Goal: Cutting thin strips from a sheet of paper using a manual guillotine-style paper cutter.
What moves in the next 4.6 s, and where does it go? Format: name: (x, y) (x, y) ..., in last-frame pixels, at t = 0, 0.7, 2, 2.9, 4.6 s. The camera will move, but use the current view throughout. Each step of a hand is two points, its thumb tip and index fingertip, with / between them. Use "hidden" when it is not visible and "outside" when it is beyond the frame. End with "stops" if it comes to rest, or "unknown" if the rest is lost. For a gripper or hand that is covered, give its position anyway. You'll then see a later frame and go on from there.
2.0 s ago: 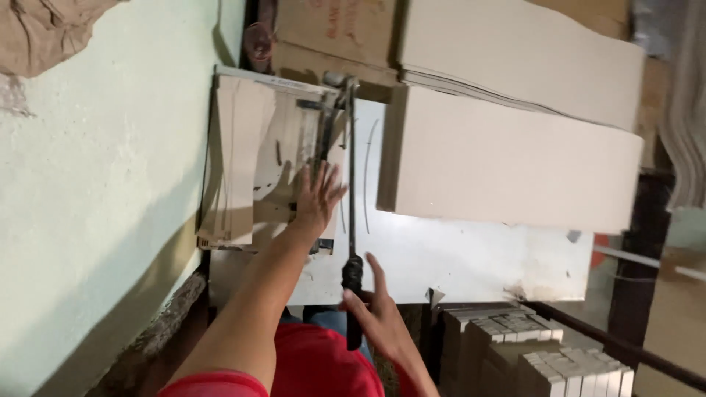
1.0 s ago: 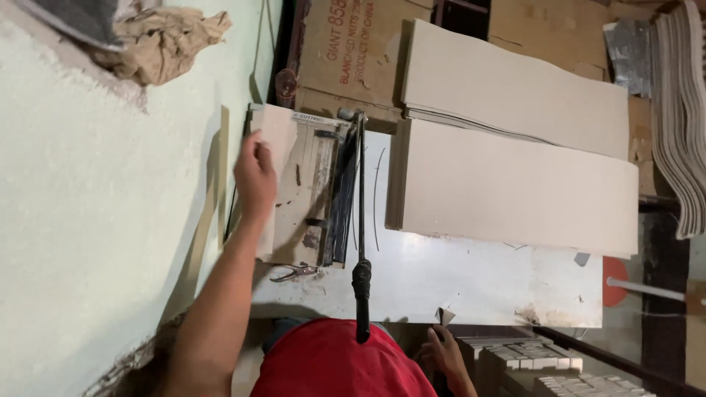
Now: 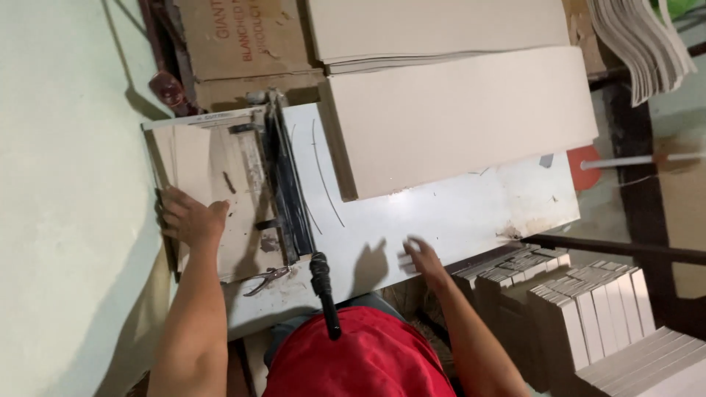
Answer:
long beige paper sheet: (463, 119) (477, 111) (502, 111) (444, 171) (427, 141)
thin beige paper strip: (193, 182) (194, 200) stops
left hand: (225, 200)/(171, 187) (376, 178)/(353, 171) (408, 169)/(408, 169) (274, 282)/(271, 276) (290, 208)/(301, 207)
right hand: (399, 240)/(406, 237) (420, 167)/(413, 174) (456, 164)/(450, 185) (353, 236)/(355, 244) (325, 258)/(326, 244)

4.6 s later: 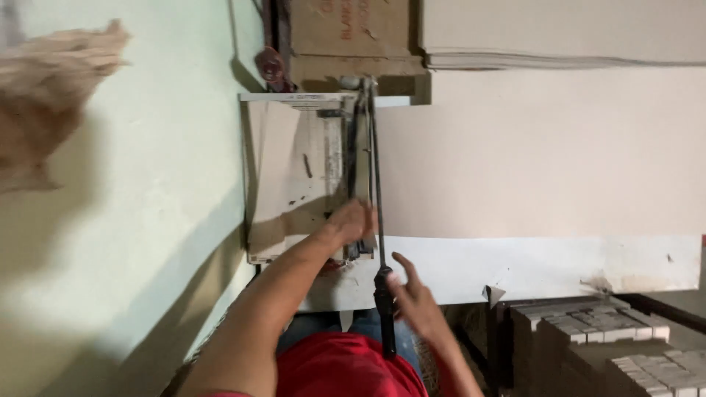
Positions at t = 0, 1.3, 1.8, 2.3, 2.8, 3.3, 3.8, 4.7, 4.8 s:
paper cutter blade arm with black handle: (382, 240) (374, 237) (368, 200) (375, 236) stops
long beige paper sheet: (546, 171) (537, 168) (545, 170) (545, 170) (562, 178) (538, 176) (529, 173) (546, 174) (546, 174)
thin beige paper strip: (363, 171) (263, 169) (263, 169) (263, 169) hidden hidden hidden hidden hidden
thin beige paper strip: hidden hidden (356, 156) (358, 170) (269, 164) (264, 152) (265, 168) hidden hidden
thin beige paper strip: hidden hidden hidden hidden hidden hidden hidden (349, 184) (300, 183)
left hand: (358, 199)/(370, 201) (365, 209)/(357, 163) (353, 208)/(354, 162) (366, 217)/(358, 217) (292, 204)/(288, 175) (289, 183)/(268, 143) (356, 214)/(347, 181) (358, 232)/(353, 240) (316, 240)/(309, 244)
right hand: (391, 273)/(393, 254) (424, 230)/(421, 236) (366, 286)/(377, 259) (391, 278)/(388, 257) (460, 230)/(457, 239) (432, 237)/(433, 237) (409, 245)/(412, 246) (407, 262)/(398, 256) (427, 252)/(423, 253)

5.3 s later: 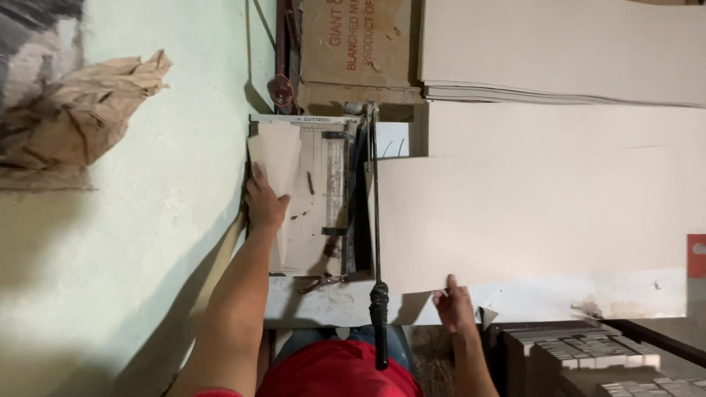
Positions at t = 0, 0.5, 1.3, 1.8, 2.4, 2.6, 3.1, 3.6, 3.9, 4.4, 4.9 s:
paper cutter blade arm with black handle: (377, 256) (377, 256) (373, 219) (377, 257) (377, 257) (377, 257) (373, 236) (378, 258) stops
long beige paper sheet: (524, 218) (523, 207) (525, 206) (525, 206) (514, 215) (513, 210) (510, 205) (510, 205) (517, 207) (520, 208) (503, 216)
thin beige paper strip: hidden hidden (367, 193) (342, 208) (280, 194) hidden hidden hidden hidden hidden hidden
thin beige paper strip: hidden hidden hidden hidden hidden hidden hidden (367, 197) (312, 200) (278, 191) (281, 193)
left hand: (287, 196)/(256, 163) (364, 220)/(361, 177) (356, 230)/(360, 190) (348, 258)/(343, 266) (347, 235)/(351, 204) (366, 236)/(367, 191) (356, 237)/(362, 191) (359, 211)/(362, 202) (314, 223)/(309, 230) (297, 236)/(297, 224) (352, 239)/(344, 212)
right hand: (449, 274)/(450, 285) (423, 257)/(421, 261) (367, 306)/(380, 277) (435, 267)/(447, 274) (425, 262)/(425, 270) (424, 257)/(422, 264) (356, 306)/(382, 278) (374, 300)/(387, 280) (378, 248)/(367, 233) (443, 262)/(438, 270) (433, 267)/(435, 273)

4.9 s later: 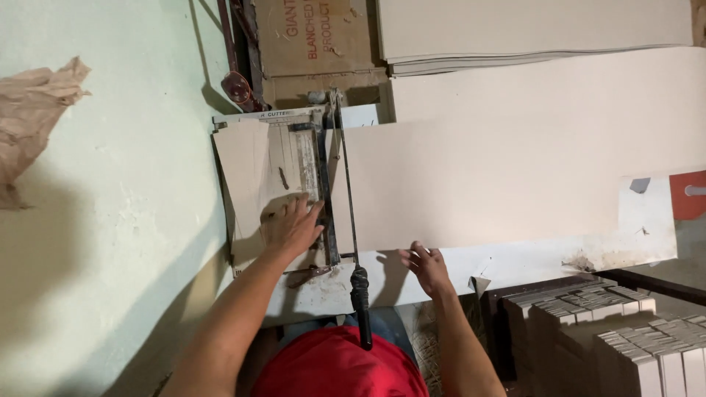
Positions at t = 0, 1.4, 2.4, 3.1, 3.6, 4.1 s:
paper cutter blade arm with black handle: (354, 238) (354, 238) (354, 238) (348, 211) (354, 241) (354, 241)
thin beige paper strip: hidden (311, 191) (246, 186) hidden hidden hidden
thin beige paper strip: hidden hidden hidden (336, 183) (285, 189) (246, 189)
left hand: (327, 224)/(316, 198) (328, 250)/(325, 249) (343, 225)/(333, 181) (336, 227)/(330, 177) (311, 257)/(314, 250) (267, 207)/(226, 175)
right hand: (415, 242)/(418, 248) (420, 247)/(421, 251) (407, 234)/(407, 240) (347, 292)/(362, 264) (380, 279)/(381, 266) (431, 230)/(440, 241)

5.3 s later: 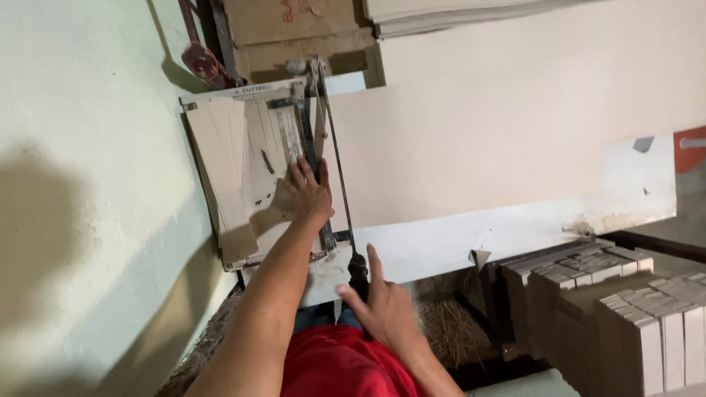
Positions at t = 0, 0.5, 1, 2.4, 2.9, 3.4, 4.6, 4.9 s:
paper cutter blade arm with black handle: (349, 223) (343, 186) (350, 221) (344, 184) (346, 183) (351, 217) (345, 210) (337, 177)
thin beige paper strip: hidden (330, 162) (301, 166) (231, 174) hidden hidden hidden hidden
thin beige paper strip: hidden hidden hidden (332, 159) (335, 164) (317, 167) (226, 170) hidden
left hand: (333, 215)/(321, 161) (333, 213)/(321, 160) (324, 234)/(321, 237) (334, 212)/(325, 158) (336, 210)/(325, 158) (318, 201)/(315, 211) (330, 215)/(322, 158) (331, 212)/(320, 156)
right hand: (344, 287)/(373, 247) (348, 272)/(361, 247) (410, 230)/(411, 233) (349, 273)/(361, 247) (360, 272)/(363, 242) (400, 240)/(399, 237) (345, 276)/(363, 240) (348, 272)/(357, 242)

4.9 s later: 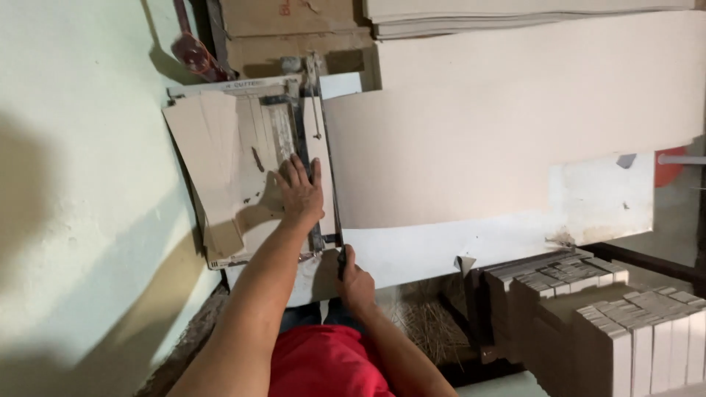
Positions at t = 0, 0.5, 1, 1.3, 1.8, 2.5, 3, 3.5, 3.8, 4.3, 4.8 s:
paper cutter blade arm with black handle: (333, 182) (347, 234) (345, 227) (345, 227) (345, 227) (339, 207) (336, 187) (342, 231) stops
long beige paper sheet: (439, 154) (439, 154) (455, 165) (451, 170) (428, 163) (435, 158) (435, 158) (435, 158) (435, 158) (435, 158) (445, 155)
thin beige paper strip: (322, 161) (325, 177) (221, 179) (214, 183) (219, 183) hidden hidden hidden hidden hidden hidden
thin beige paper strip: hidden hidden hidden hidden hidden hidden (327, 165) (325, 185) (235, 171) (241, 166) (251, 185)
left hand: (325, 219)/(317, 162) (333, 231)/(334, 230) (259, 223)/(258, 201) (234, 200)/(185, 171) (316, 207)/(305, 164) (315, 219)/(319, 166) (326, 220)/(319, 167) (318, 237)/(322, 247) (248, 259)/(247, 256) (226, 237)/(252, 226) (278, 267)/(260, 241)
right hand: (339, 279)/(350, 249) (357, 282)/(360, 260) (430, 228)/(428, 231) (442, 230)/(443, 239) (410, 229)/(410, 227) (336, 290)/(353, 256) (344, 281)/(353, 250) (399, 312)/(399, 283) (421, 328)/(427, 317) (431, 314)/(430, 303) (480, 213)/(477, 219)

